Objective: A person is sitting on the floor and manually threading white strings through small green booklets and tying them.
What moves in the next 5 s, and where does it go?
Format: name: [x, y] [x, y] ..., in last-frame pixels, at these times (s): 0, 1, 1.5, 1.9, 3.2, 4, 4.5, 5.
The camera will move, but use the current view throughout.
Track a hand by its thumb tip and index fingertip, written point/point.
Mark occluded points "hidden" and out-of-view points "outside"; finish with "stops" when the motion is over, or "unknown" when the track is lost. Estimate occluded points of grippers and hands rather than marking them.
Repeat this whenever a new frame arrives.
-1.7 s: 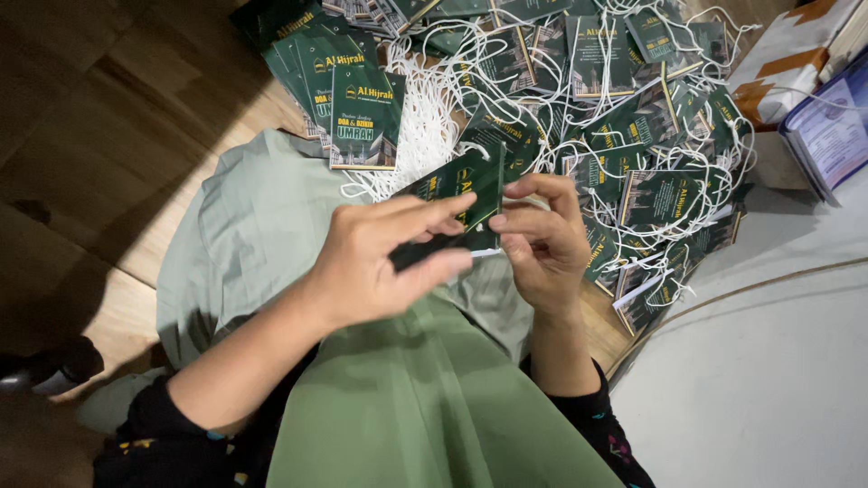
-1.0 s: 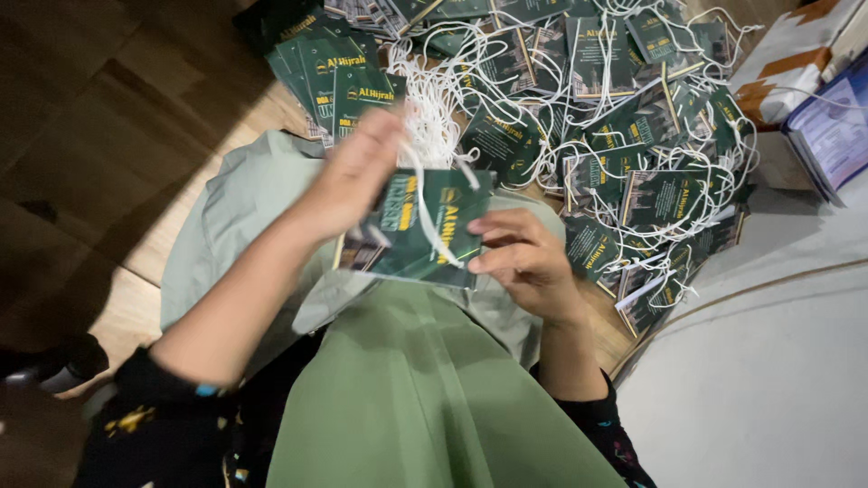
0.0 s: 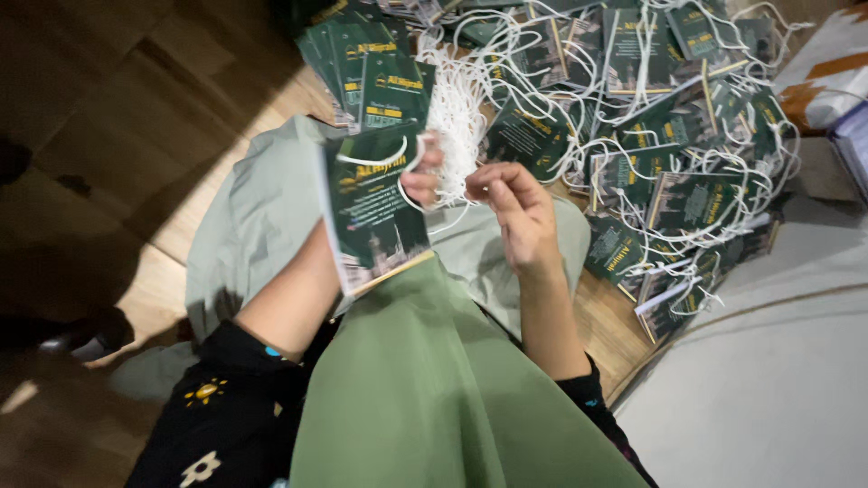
green Al Hijrah booklet: [378, 206] [411, 207] [407, 193] [418, 201] [420, 212] [375, 191] [398, 183] [416, 180]
white string: [411, 197] [400, 167] [531, 194] [464, 212] [530, 231] [427, 207] [439, 192] [461, 186]
left hand: [414, 148]/[431, 138] [413, 133]/[421, 134] [364, 81]/[394, 123] [428, 174]/[405, 196] [409, 215]/[378, 145] [370, 204]/[334, 143] [376, 191]/[363, 144] [390, 182]/[381, 144]
right hand: [501, 188]/[488, 188] [433, 211]/[432, 189] [662, 189]/[640, 203] [539, 161]/[529, 172] [830, 290]/[770, 316] [516, 147]/[515, 149] [469, 142]/[484, 142] [538, 159]/[539, 146]

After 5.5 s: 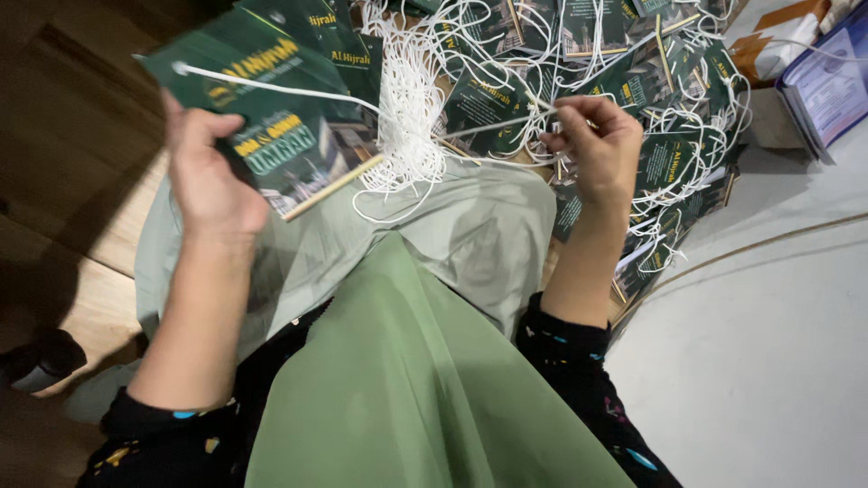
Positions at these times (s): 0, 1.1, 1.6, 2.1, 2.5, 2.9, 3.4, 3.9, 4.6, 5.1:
green Al Hijrah booklet: [269, 111] [421, 210] [442, 200] [441, 198] [444, 199] [451, 203] [445, 196] [446, 195] [447, 195] [461, 210]
white string: [366, 108] [437, 209] [433, 226] [432, 228] [433, 229] [437, 237] [428, 232] [428, 232] [369, 181] [382, 201]
left hand: [230, 131]/[197, 76] [405, 223]/[415, 157] [418, 244]/[437, 175] [419, 241]/[436, 174] [423, 244]/[442, 176] [425, 251]/[450, 188] [418, 242]/[442, 180] [413, 243]/[444, 186] [408, 233]/[447, 189] [419, 253]/[461, 208]
right hand: [559, 121]/[562, 109] [488, 176]/[500, 160] [499, 184]/[506, 178] [495, 179]/[504, 179] [498, 182]/[506, 182] [498, 182]/[506, 183] [491, 182]/[502, 173] [484, 182]/[510, 163] [486, 190]/[509, 173] [506, 186]/[505, 192]

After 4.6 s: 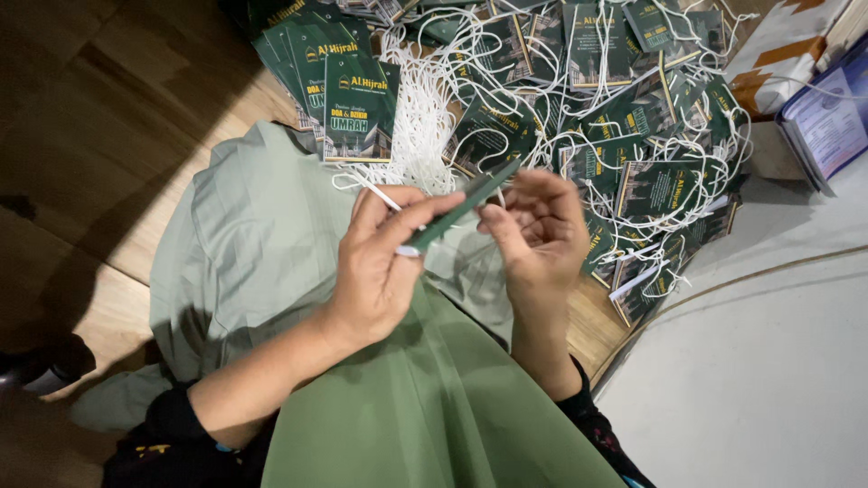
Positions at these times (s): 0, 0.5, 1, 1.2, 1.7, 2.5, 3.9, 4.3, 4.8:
green Al Hijrah booklet: [458, 211] [472, 226] [470, 228] [475, 232] [459, 226] [445, 231] [465, 283] [539, 314] [508, 346]
white string: [384, 197] [397, 215] [388, 218] [397, 220] [385, 222] [389, 230] [369, 262] [458, 301] [514, 367]
left hand: [420, 247]/[459, 206] [431, 266]/[472, 224] [428, 265]/[466, 231] [435, 266]/[475, 233] [428, 269]/[462, 239] [418, 263]/[469, 255] [408, 318]/[453, 272] [504, 359]/[546, 319] [476, 380]/[512, 333]
right hand: [494, 209]/[517, 193] [514, 205]/[513, 210] [503, 223]/[519, 216] [518, 216]/[517, 217] [496, 224]/[505, 217] [509, 250]/[498, 262] [497, 256]/[519, 247] [561, 272]/[543, 269] [518, 282]/[523, 276]

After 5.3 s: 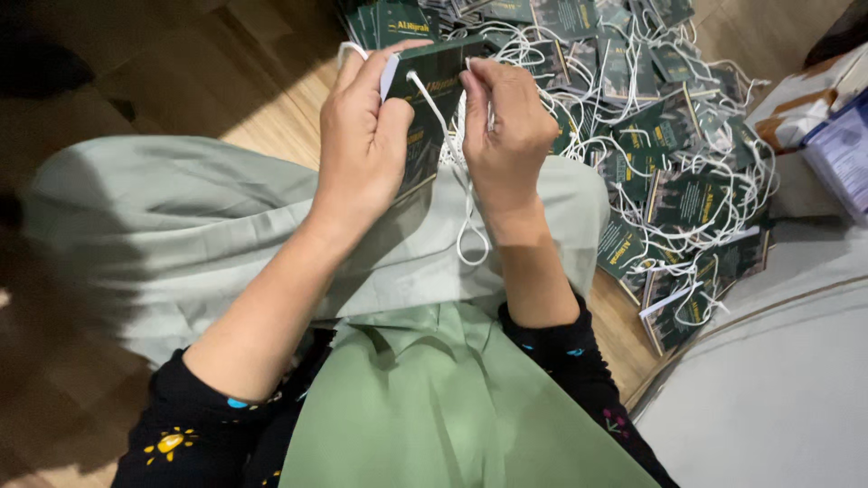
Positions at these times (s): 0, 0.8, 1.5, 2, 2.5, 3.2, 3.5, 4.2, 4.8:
green Al Hijrah booklet: [426, 115] [367, 48] [406, 74] [401, 68] [380, 57] [387, 96] [368, 104] [395, 222] [399, 198]
white string: [458, 169] [339, 97] [372, 110] [363, 92] [349, 58] [382, 129] [476, 107] [395, 190] [435, 146]
left hand: [393, 116]/[429, 57] [366, 98]/[391, 72] [383, 112]/[424, 91] [385, 106]/[411, 79] [352, 85]/[393, 65] [350, 82]/[391, 87] [329, 110]/[366, 99] [407, 125]/[397, 102] [431, 119]/[440, 111]
right hand: [476, 84]/[475, 78] [434, 88]/[435, 85] [474, 116]/[473, 130] [456, 89]/[456, 101] [465, 76]/[456, 75] [439, 95]/[443, 116] [611, 14]/[602, 14] [450, 133]/[449, 122] [440, 143]/[450, 135]

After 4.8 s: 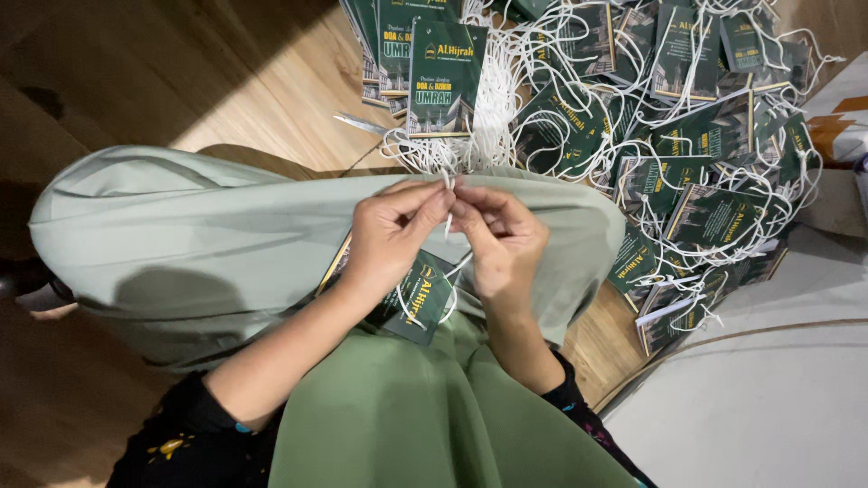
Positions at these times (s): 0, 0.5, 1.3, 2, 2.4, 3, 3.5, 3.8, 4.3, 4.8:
green Al Hijrah booklet: [404, 291] [399, 294] [371, 301] [373, 292] [372, 295] [370, 291] [352, 291] [349, 297] [345, 283] [345, 297]
white string: [449, 224] [437, 233] [383, 278] [384, 263] [385, 277] [382, 274] [369, 270] [373, 262] [366, 256] [367, 271]
left hand: [448, 202]/[458, 184] [438, 219]/[449, 212] [427, 196]/[430, 197] [433, 212]/[436, 219] [432, 206]/[433, 213] [418, 210]/[411, 206] [417, 210]/[416, 215] [415, 216]/[416, 214] [410, 203]/[414, 209] [426, 210]/[426, 209]
right hand: [455, 210]/[467, 198] [447, 218]/[465, 207] [424, 229]/[429, 231] [442, 214]/[450, 194] [436, 212]/[438, 206] [437, 211]/[433, 204] [431, 221]/[440, 200] [432, 217]/[425, 214] [428, 210]/[427, 209] [434, 213]/[440, 217]

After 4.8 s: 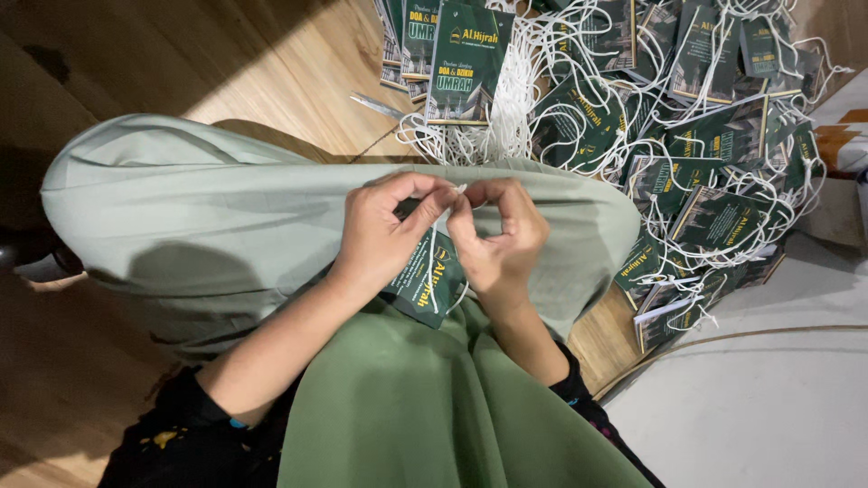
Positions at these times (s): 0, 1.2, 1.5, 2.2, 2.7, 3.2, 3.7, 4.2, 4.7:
green Al Hijrah booklet: [423, 275] [454, 127] [591, 64] [587, 57] stops
white string: [433, 251] [393, 32] [624, 71] [615, 70] stops
green Al Hijrah booklet: [469, 65] [469, 65] [469, 65] [408, 37] [439, 214] [462, 193] [456, 198] [449, 183] [448, 199]
white string: hidden hidden hidden hidden [446, 195] [478, 202] [478, 197] [491, 182] [477, 211]
left hand: [456, 198]/[455, 197] outside [464, 74]/outside [394, 22]/[378, 4] [440, 209]/[413, 186] [453, 231]/[433, 209] [457, 234]/[439, 213] [446, 225]/[445, 215] [452, 226]/[437, 210]
right hand: [464, 201]/[470, 205] [502, 118]/[505, 98] [592, 96]/[611, 102] [502, 82]/[495, 81] [449, 203]/[457, 205] [468, 220]/[472, 225] [467, 217]/[470, 227] [465, 213]/[467, 216] [487, 216]/[498, 197]

